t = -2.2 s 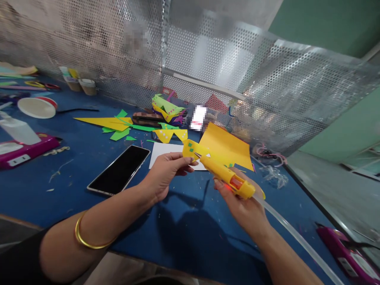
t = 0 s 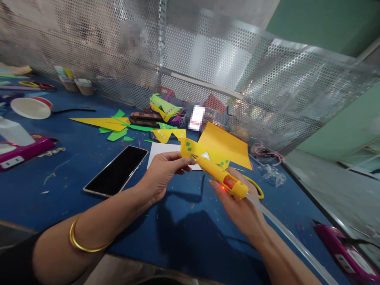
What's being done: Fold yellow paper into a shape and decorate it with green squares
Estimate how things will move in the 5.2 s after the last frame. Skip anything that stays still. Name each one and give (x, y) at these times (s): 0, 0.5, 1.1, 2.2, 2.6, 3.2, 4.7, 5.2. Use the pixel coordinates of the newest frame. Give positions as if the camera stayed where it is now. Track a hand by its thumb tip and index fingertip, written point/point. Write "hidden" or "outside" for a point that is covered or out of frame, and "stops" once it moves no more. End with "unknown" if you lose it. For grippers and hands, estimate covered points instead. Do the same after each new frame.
yellow hot glue gun: (226, 178) (227, 178) (227, 179) (226, 178) (226, 179) (226, 179) (284, 166) (280, 167)
yellow paper glasses with green squares: (198, 148) (199, 148) (199, 148) (199, 149) (199, 149) (199, 149) (187, 131) (187, 129)
left hand: (197, 160)/(195, 160) (197, 160)/(195, 161) (197, 161)/(196, 161) (197, 160)/(196, 161) (198, 160)/(196, 161) (197, 160)/(196, 160) (177, 140)/(174, 141) (178, 136)/(175, 137)
right hand: (211, 180)/(222, 188) (211, 180)/(222, 187) (211, 179)/(220, 186) (212, 179)/(218, 185) (213, 179)/(223, 188) (212, 180)/(222, 188) (275, 167)/(287, 172) (272, 168)/(286, 170)

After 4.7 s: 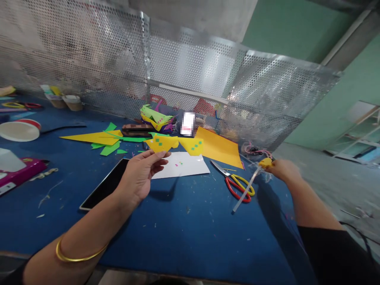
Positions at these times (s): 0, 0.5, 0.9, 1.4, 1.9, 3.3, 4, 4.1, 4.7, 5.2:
yellow paper glasses with green squares: (177, 142) (177, 140) (171, 139) (172, 143) (173, 144) (196, 174) (196, 174) (196, 174) (198, 176) (198, 177)
small green paper square: (181, 163) (181, 163) (181, 163) (179, 163) (180, 163) (199, 180) (193, 182) (194, 182) stops
left hand: (169, 151)/(166, 152) (169, 147)/(167, 148) (163, 148)/(161, 148) (166, 151)/(164, 153) (166, 152)/(164, 154) (197, 184)/(198, 186) (198, 185)/(199, 185) (199, 184)/(200, 185) (198, 183)/(198, 187) (198, 185)/(197, 187)
right hand: (263, 164)/(273, 168) (260, 166)/(271, 167) (199, 162)/(198, 163) (183, 164)/(182, 164) (185, 162)/(184, 164) (203, 180)/(204, 183) (201, 180)/(200, 182) (201, 180)/(200, 182) (206, 177)/(206, 173) (206, 179)/(205, 175)

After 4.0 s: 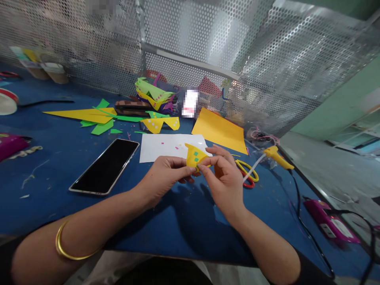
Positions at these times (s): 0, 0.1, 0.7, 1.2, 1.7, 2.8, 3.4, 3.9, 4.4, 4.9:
left hand: (201, 169)/(201, 170) (201, 169)/(202, 170) (200, 167)/(200, 172) (200, 169)/(199, 172) (200, 169)/(199, 172) (200, 171)/(199, 172) (202, 166)/(200, 170) (203, 168)/(198, 173) (202, 166)/(199, 172) (200, 160)/(196, 170)
right hand: (203, 164)/(202, 167) (203, 164)/(203, 166) (210, 161)/(209, 157) (209, 164)/(208, 159) (208, 165)/(207, 160) (208, 166)/(207, 160) (208, 166)/(207, 160) (205, 167)/(205, 163) (205, 167)/(205, 163) (208, 163)/(209, 160)

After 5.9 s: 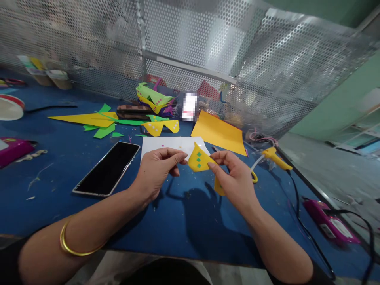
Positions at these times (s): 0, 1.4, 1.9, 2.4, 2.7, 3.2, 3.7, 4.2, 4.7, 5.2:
yellow paper glasses with green squares: (202, 160) (194, 164) (197, 164) (197, 164) (197, 163) (197, 163) (188, 134) (200, 145) (199, 144) (198, 143)
left hand: (187, 154)/(187, 157) (201, 169)/(196, 176) (199, 169)/(196, 174) (200, 170)/(198, 170) (199, 168)/(196, 171) (201, 170)/(197, 171) (178, 141)/(172, 143) (185, 148)/(183, 153) (189, 154)/(185, 155) (185, 152)/(183, 155)
right hand: (209, 162)/(211, 159) (202, 169)/(202, 166) (204, 167)/(204, 165) (204, 168)/(204, 165) (204, 167)/(204, 165) (204, 167)/(204, 164) (237, 146)/(238, 145) (212, 153)/(213, 153) (212, 154)/(210, 152) (213, 154)/(213, 152)

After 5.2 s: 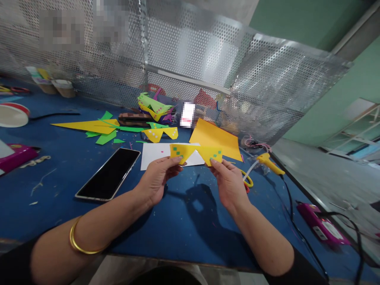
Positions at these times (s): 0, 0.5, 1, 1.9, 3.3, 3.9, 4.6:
yellow paper glasses with green squares: (196, 149) (198, 148) (196, 150) (196, 153) (194, 157) (195, 156) (195, 163)
left hand: (184, 157)/(182, 160) (181, 153)/(180, 155) (180, 153)/(178, 154) (184, 155)/(180, 155) (175, 145)/(180, 145) (178, 146)/(182, 146) (188, 155)/(189, 159)
right hand: (211, 159)/(210, 157) (213, 159)/(214, 156) (214, 157)/(216, 157) (221, 153)/(218, 153) (215, 157)/(216, 148) (217, 157)/(216, 147) (206, 162)/(204, 163)

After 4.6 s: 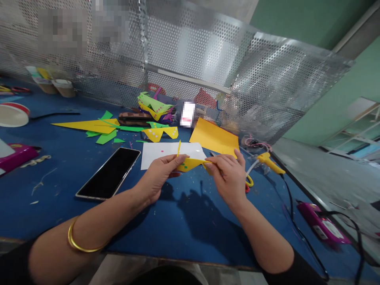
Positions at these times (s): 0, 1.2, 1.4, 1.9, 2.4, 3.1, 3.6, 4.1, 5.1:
yellow paper glasses with green squares: (195, 162) (197, 163) (200, 161) (198, 161) (198, 162) (198, 162) (198, 163) (198, 162) (188, 146)
left hand: (189, 154)/(189, 158) (190, 160)/(183, 162) (186, 153)/(184, 160) (192, 162)/(187, 163) (190, 158)/(184, 161) (184, 154)/(179, 154) (183, 151)/(180, 152) (181, 149)/(180, 152) (179, 150)/(174, 152)
right hand: (207, 162)/(204, 163) (204, 165)/(200, 169) (207, 163)/(202, 167) (207, 163)/(202, 168) (205, 164)/(202, 169) (205, 165)/(201, 170) (206, 165)/(201, 169) (206, 164)/(201, 169) (218, 153)/(214, 158)

